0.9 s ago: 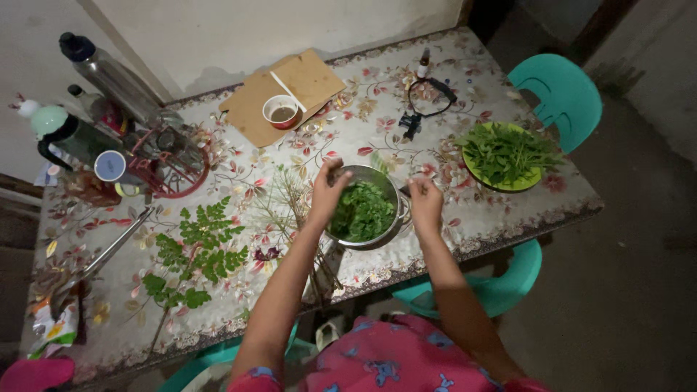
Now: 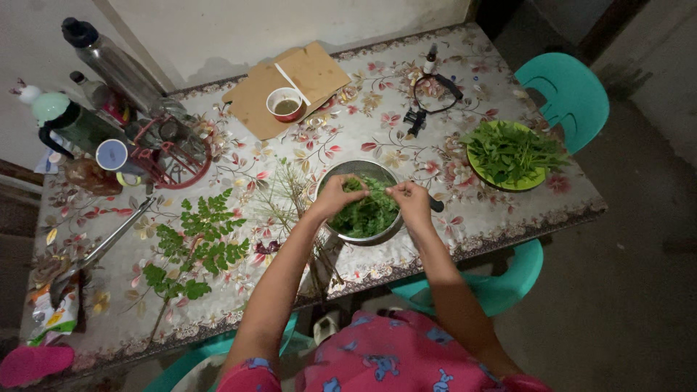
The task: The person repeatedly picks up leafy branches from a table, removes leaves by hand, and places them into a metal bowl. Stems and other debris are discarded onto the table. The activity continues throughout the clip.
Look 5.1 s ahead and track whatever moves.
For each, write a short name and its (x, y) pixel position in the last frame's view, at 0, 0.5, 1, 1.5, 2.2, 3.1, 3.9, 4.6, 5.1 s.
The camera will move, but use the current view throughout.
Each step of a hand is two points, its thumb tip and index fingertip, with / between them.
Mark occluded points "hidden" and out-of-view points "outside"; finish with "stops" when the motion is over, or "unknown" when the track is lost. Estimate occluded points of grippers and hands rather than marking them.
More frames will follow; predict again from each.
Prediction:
large leafy moringa branch: (194, 248) (194, 248) (194, 248) (184, 247) (88, 233) (249, 160) (342, 127) (404, 122) (402, 120)
small thin moringa sprig: (376, 191) (441, 163) (356, 188) (280, 184) hidden hidden hidden hidden hidden
left hand: (367, 195)/(366, 191) (344, 184)/(341, 182) (326, 198)/(329, 186) (186, 277)/(186, 282) (178, 278)/(174, 279) (278, 238)/(272, 236) (346, 194)/(344, 191) (335, 183)/(333, 183) (348, 193)/(347, 187)
right hand: (387, 189)/(391, 193) (447, 179)/(447, 180) (387, 180)/(387, 175) (283, 181)/(301, 162) (275, 228)/(270, 209) (278, 227)/(277, 223) (362, 200)/(358, 193) (406, 189)/(409, 185) (405, 187)/(402, 182)

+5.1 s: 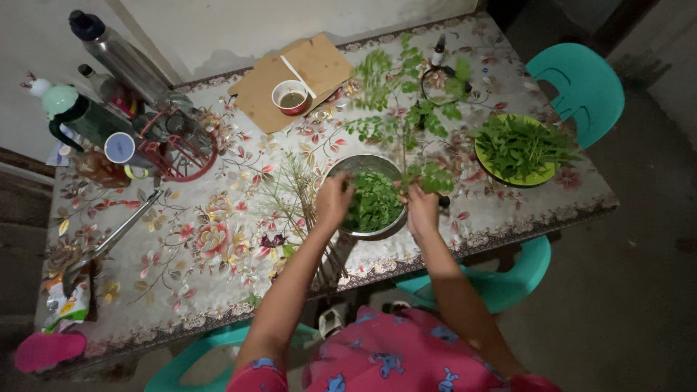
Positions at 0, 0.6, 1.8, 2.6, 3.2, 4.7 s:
large leafy moringa branch: (407, 114) (350, 124) (352, 126) (373, 139) (438, 110) (407, 127)
left hand: (352, 188)/(352, 182) (378, 187)/(376, 174) (371, 158)/(366, 158) (367, 183)/(363, 181) (367, 179)/(360, 170) (379, 167)/(373, 154)
right hand: (410, 182)/(407, 177) (387, 185)/(387, 178) (398, 193)/(397, 186) (402, 181)/(406, 181) (426, 170)/(430, 171) (409, 187)/(407, 187)

